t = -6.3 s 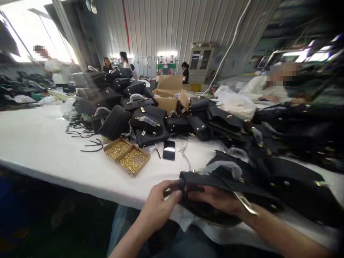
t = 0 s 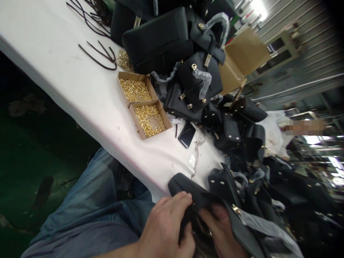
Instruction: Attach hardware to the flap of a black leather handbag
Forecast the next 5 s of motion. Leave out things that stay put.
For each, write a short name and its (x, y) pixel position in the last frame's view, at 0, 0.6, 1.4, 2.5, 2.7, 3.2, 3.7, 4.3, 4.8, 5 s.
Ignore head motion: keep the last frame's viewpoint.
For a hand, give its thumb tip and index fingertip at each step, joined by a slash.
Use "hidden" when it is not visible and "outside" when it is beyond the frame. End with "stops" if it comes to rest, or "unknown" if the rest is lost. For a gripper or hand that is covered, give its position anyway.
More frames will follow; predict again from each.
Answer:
black leather handbag with gold clasp: (218, 226) (226, 241) (229, 245) (229, 242) (229, 242) (232, 240) (249, 250) (236, 234) stops
left hand: (183, 226)/(195, 200) (196, 232)/(197, 201) (195, 230)/(198, 201) (198, 224)/(199, 199) (197, 222)/(200, 202) (196, 221)/(203, 206) (208, 211)/(210, 208) (220, 212)/(218, 207) (222, 217)/(219, 208) (220, 215)/(214, 204)
right hand: (201, 205)/(200, 201) (204, 216)/(200, 205) (201, 215)/(208, 204) (204, 211)/(206, 199) (206, 211)/(205, 200) (206, 208)/(207, 199) unknown

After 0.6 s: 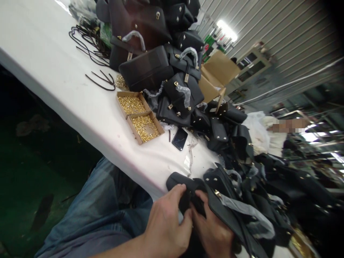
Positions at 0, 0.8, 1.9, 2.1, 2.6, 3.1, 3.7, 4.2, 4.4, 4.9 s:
black leather handbag with gold clasp: (212, 219) (213, 219) (213, 218) (214, 219) (217, 217) (233, 227) (225, 218) (224, 217) (223, 217) (225, 219)
left hand: (187, 214)/(186, 188) (186, 212)/(186, 188) (188, 205)/(188, 186) (186, 205)/(188, 189) (186, 203)/(191, 191) (196, 195)/(198, 195) (206, 196)/(205, 194) (208, 200)/(207, 195) (207, 199)/(203, 192) (208, 195)/(205, 191)
right hand: (196, 204)/(192, 195) (192, 202)/(197, 192) (194, 198)/(196, 189) (196, 199)/(197, 191) (196, 196)/(198, 190) unknown

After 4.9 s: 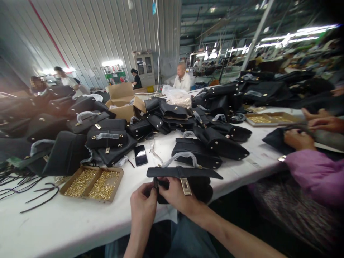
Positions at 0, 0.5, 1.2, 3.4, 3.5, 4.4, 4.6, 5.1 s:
right hand: (161, 185)/(158, 178) (160, 185)/(155, 181) (159, 186)/(151, 182) (160, 185)/(152, 182) (162, 184)/(152, 181) (162, 186)/(151, 178) (161, 187)/(150, 180) (162, 186)/(151, 182)

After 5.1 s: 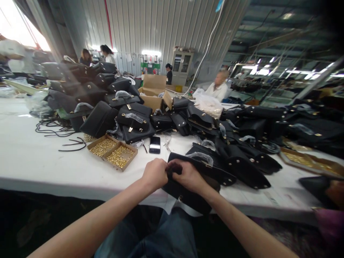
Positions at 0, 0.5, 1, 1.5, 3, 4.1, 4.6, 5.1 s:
black leather handbag with gold clasp: (193, 183) (193, 182) (191, 184) (190, 182) (187, 176) (187, 176) (184, 176) (182, 177)
left hand: (163, 173)/(165, 175) (165, 172)/(165, 172) (164, 168)/(165, 171) (166, 170)/(167, 167) (165, 168)/(164, 169) (165, 166)/(164, 168) stops
right hand: (175, 175)/(167, 167) (176, 174)/(167, 166) (173, 172)/(166, 165) (173, 170)/(168, 163) (171, 168)/(166, 165) (170, 167)/(164, 163) (169, 166)/(165, 163) (167, 165)/(165, 160)

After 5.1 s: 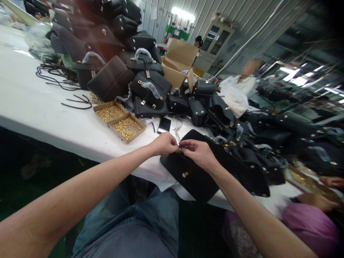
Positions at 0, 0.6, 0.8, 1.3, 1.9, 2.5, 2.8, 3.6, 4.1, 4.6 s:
black leather handbag with gold clasp: (195, 166) (194, 165) (195, 165) (195, 165) (196, 166) (196, 163) (194, 160) (191, 164) (191, 162) (189, 160)
left hand: (178, 148)/(175, 152) (177, 146)/(175, 149) (177, 146)/(174, 151) (176, 148)/(175, 153) (176, 149)/(176, 152) (173, 152)/(174, 155) (171, 150)/(171, 153) (169, 147)/(171, 150) (171, 147)/(172, 149) (169, 149)/(167, 151)
right hand: (181, 150)/(179, 144) (180, 148)/(178, 142) (180, 148)/(179, 142) (180, 151)/(178, 143) (182, 152)/(178, 144) (180, 151)/(175, 146) (179, 151)/(173, 148) (175, 150)/(171, 142) stops

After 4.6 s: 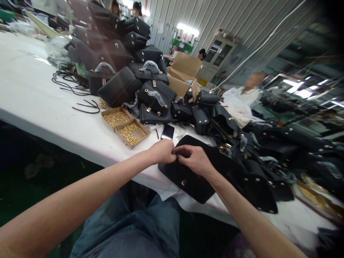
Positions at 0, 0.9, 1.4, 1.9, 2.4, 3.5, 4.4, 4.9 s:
right hand: (179, 158)/(174, 151) (177, 157)/(172, 151) (176, 155)/(174, 149) (175, 156)/(172, 150) (175, 156)/(171, 150) (175, 161)/(176, 146) (177, 158)/(172, 157) (179, 158)/(175, 158)

